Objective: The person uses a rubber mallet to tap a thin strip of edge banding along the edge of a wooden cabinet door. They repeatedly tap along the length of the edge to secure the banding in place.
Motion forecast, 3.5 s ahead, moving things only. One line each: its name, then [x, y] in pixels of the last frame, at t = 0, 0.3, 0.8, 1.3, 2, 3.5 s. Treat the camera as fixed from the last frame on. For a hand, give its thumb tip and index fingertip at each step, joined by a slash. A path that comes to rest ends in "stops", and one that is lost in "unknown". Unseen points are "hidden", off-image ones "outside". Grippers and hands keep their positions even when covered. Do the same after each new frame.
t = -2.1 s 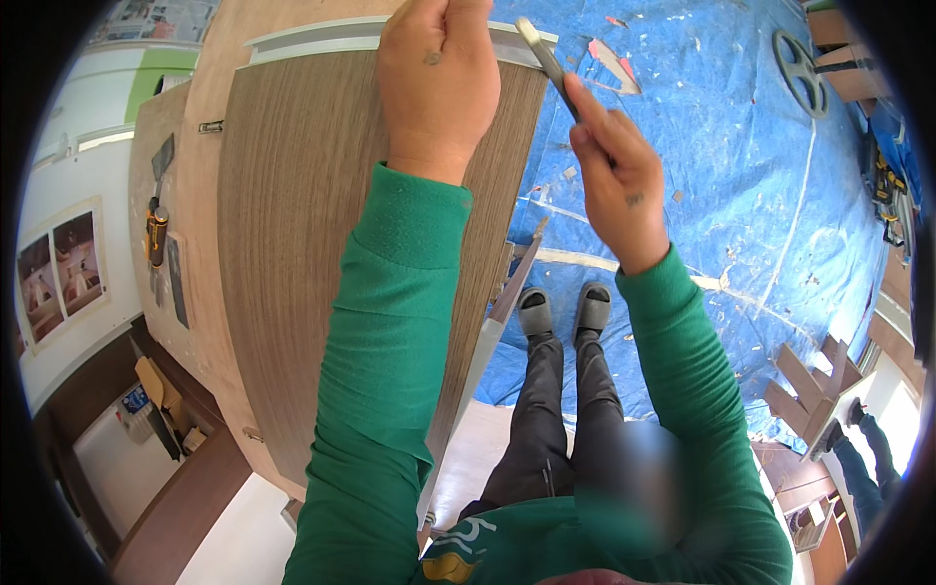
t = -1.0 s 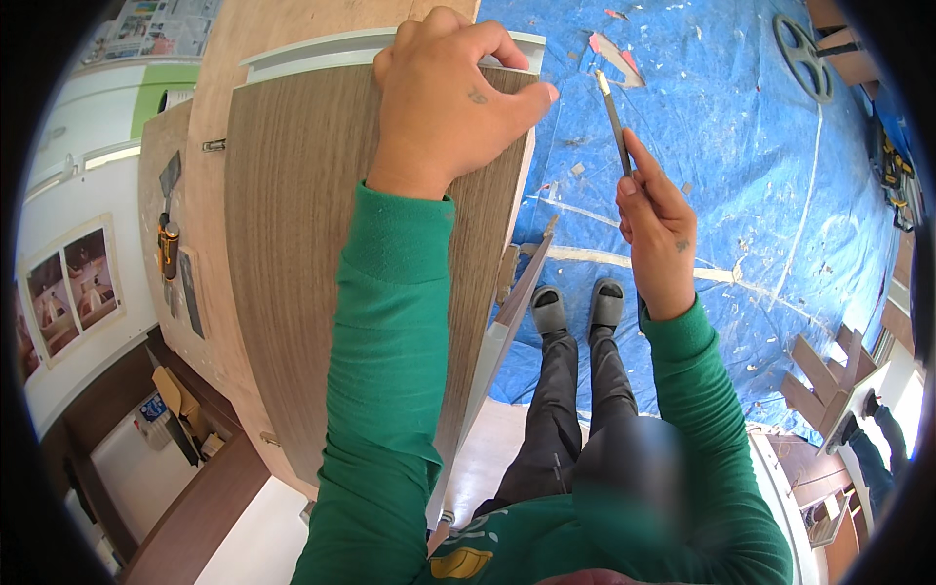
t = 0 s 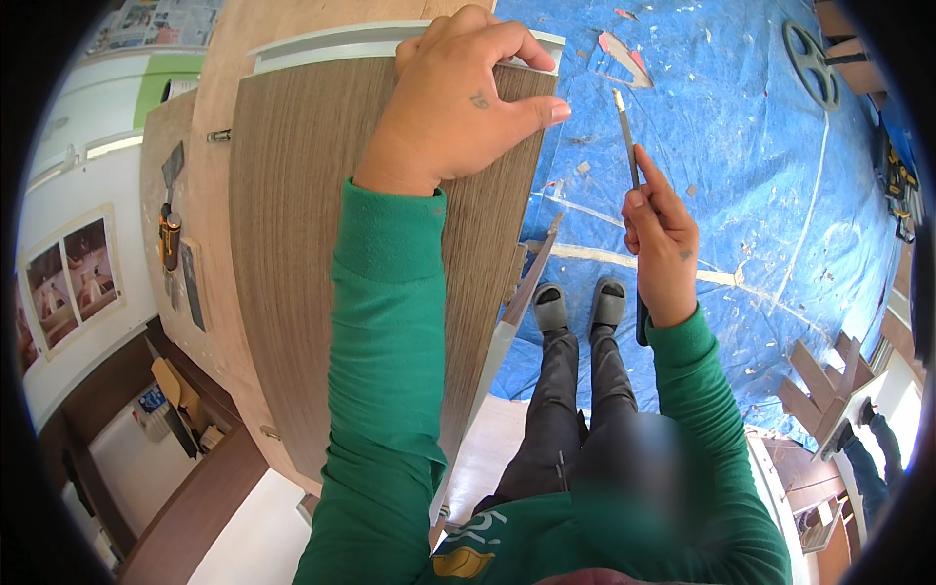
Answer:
flat metal file with black handle: [638, 202] [636, 212] [653, 303] [631, 336] [660, 328] [670, 312]
left hand: [565, 104]/[538, 68] [556, 82]/[534, 64] [554, 81]/[539, 47] [527, 161]/[525, 71] [533, 122]/[556, 102] [545, 108]/[547, 106]
right hand: [631, 197]/[635, 154] [633, 200]/[631, 164] [654, 274]/[628, 260] [628, 325]/[609, 302] [654, 323]/[644, 299] [660, 309]/[653, 287]

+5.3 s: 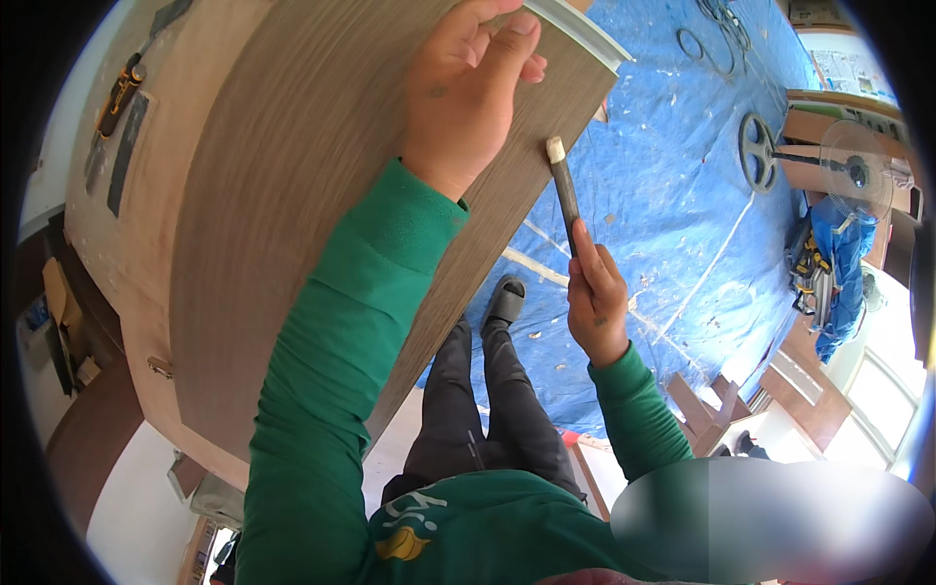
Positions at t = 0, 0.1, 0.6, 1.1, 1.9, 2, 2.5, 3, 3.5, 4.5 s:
flat metal file with black handle: [576, 246] [585, 178] [600, 147] [595, 196] [605, 209] [609, 209] [622, 128] [624, 105] [609, 162] [605, 216]
left hand: [528, 18]/[521, 6] [529, 21]/[524, 11] [527, 11]/outside [545, 27]/[533, 2] [530, 18]/outside [536, 22]/[535, 2] [546, 20]/outside [545, 19]/[537, 1] [534, 18]/outside outside
right hand: [576, 259]/[574, 215] [586, 213]/[581, 163] [598, 183]/[596, 130] [593, 224]/[593, 173] [602, 240]/[602, 192] [607, 241]/[608, 194] [618, 154]/[619, 112] [617, 136]/[619, 92] [603, 187]/[605, 143] [602, 242]/[616, 186]

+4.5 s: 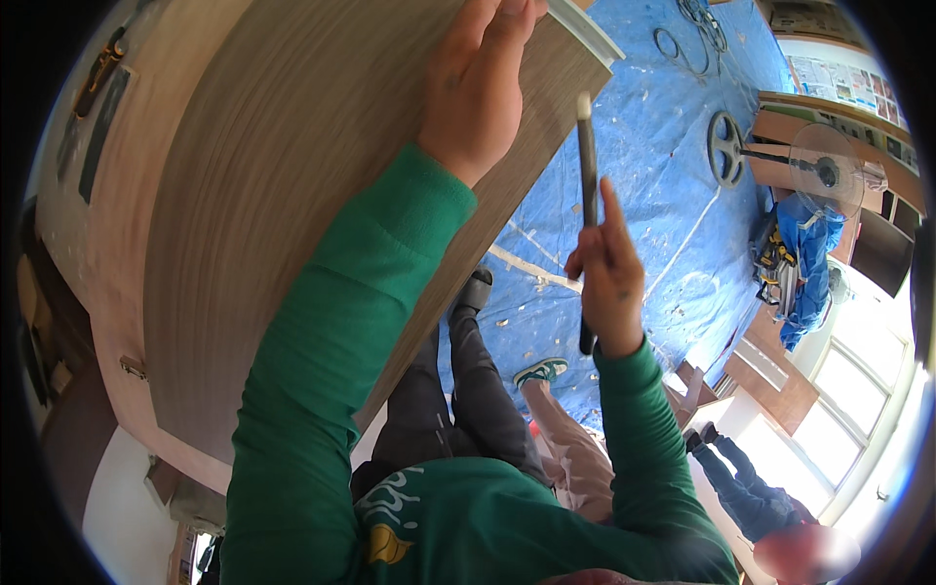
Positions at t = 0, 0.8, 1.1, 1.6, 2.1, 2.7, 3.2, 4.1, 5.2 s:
flat metal file with black handle: [589, 212] [551, 246] [548, 258] [551, 254] [566, 186] [567, 186] [555, 242] [584, 365] [596, 226]
left hand: outside outside outside outside outside outside outside [612, 282]/[639, 231] [604, 118]/[616, 88]
right hand: [586, 237]/[601, 184] [546, 265]/[549, 222] [544, 273]/[544, 231] [540, 275]/[546, 234] [564, 209]/[564, 165] [560, 216]/[565, 168] [554, 250]/[554, 207] [579, 369]/[585, 347] [596, 231]/[605, 193]

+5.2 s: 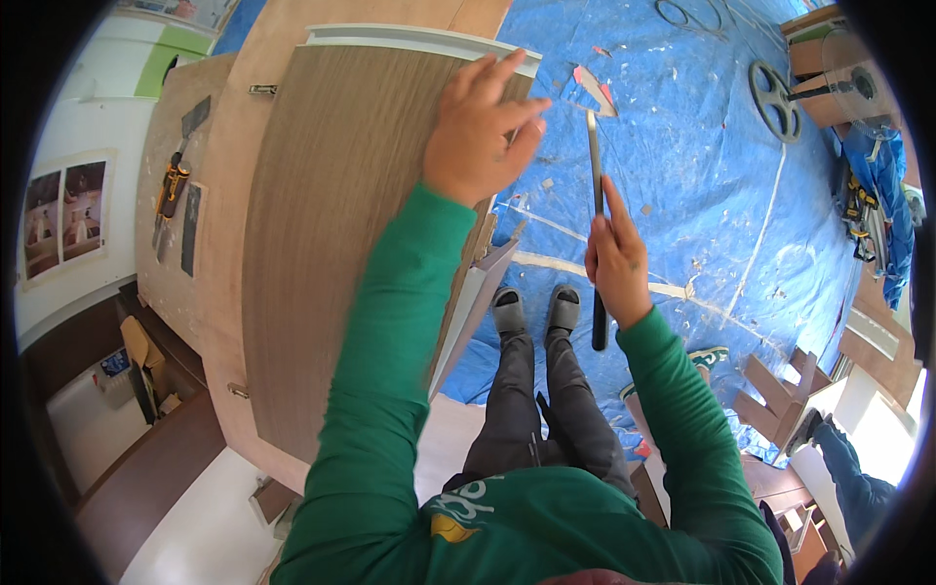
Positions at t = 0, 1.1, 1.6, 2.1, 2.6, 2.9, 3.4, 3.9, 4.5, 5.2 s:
flat metal file with black handle: [598, 219] [540, 182] [545, 127] [586, 297] [609, 410] [604, 401] [616, 397] [654, 430] [659, 418] [663, 396]
left hand: [538, 121]/[540, 88] [448, 63]/[481, 74] [445, 47]/[471, 52] [496, 82]/[490, 77] [498, 88]/[508, 32] [480, 203]/[495, 141] [518, 409]/[525, 370] [522, 416]/[541, 382] [449, 285]/[451, 226] [476, 247]/[479, 191]
right hand: [596, 224]/[599, 185] [545, 159]/[550, 135] [531, 90]/[524, 109] [564, 304]/[569, 280] [605, 418]/[600, 415] [599, 411]/[595, 404] [602, 397]/[604, 391] [649, 437]/[644, 436] [654, 432]/[651, 425] [646, 402]/[646, 394]

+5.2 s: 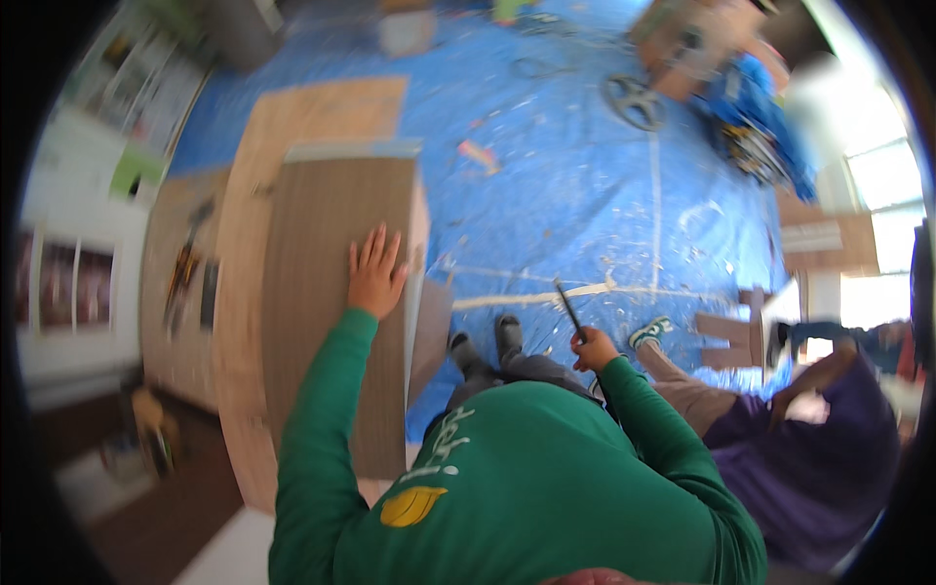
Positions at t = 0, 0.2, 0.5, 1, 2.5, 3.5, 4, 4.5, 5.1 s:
flat metal file with black handle: [582, 336] [542, 317] [471, 276] [439, 278] [420, 255] [443, 291] [422, 263] [409, 240] [429, 274]
left hand: [403, 268]/[395, 234] [346, 274]/[322, 249] [346, 276]/[318, 256] stops
right hand: [571, 346]/[570, 342] [532, 325]/[531, 324] [465, 278]/[468, 281] [444, 283]/[420, 265] [428, 266]/[403, 247] [449, 298]/[426, 281] [431, 270]/[408, 251] [412, 247]/[395, 228] [435, 279]/[411, 259]

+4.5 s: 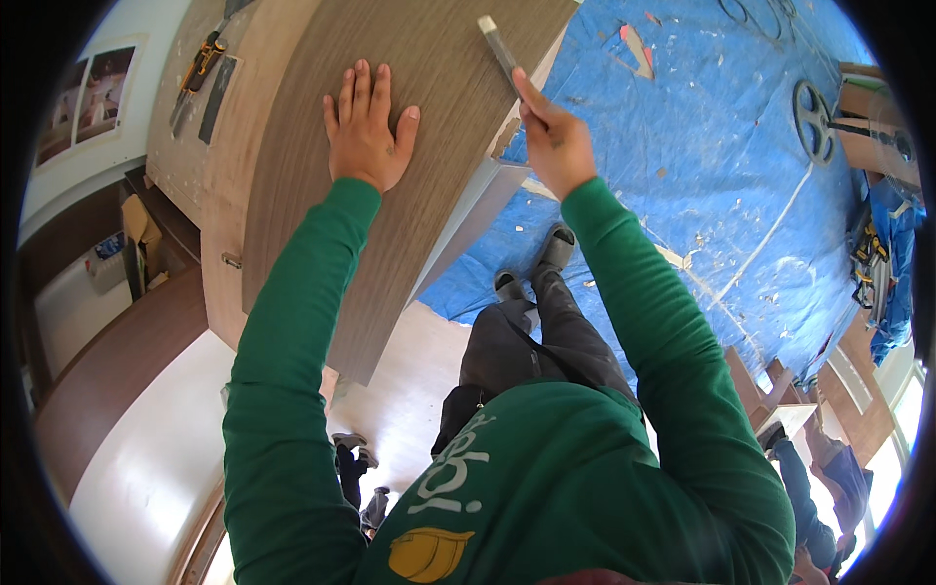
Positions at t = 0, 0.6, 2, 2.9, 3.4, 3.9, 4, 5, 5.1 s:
flat metal file with black handle: [529, 105] [531, 167] [496, 236] [517, 239] [510, 240] [507, 192] [504, 142] [505, 164] [515, 223]
right hand: [527, 117]/[518, 79] [535, 176]/[519, 134] [505, 234]/[492, 192] [530, 261]/[511, 222] [521, 249]/[498, 216] [520, 223]/[502, 187] [514, 183]/[500, 141] [518, 203]/[502, 162] [525, 237]/[508, 199]

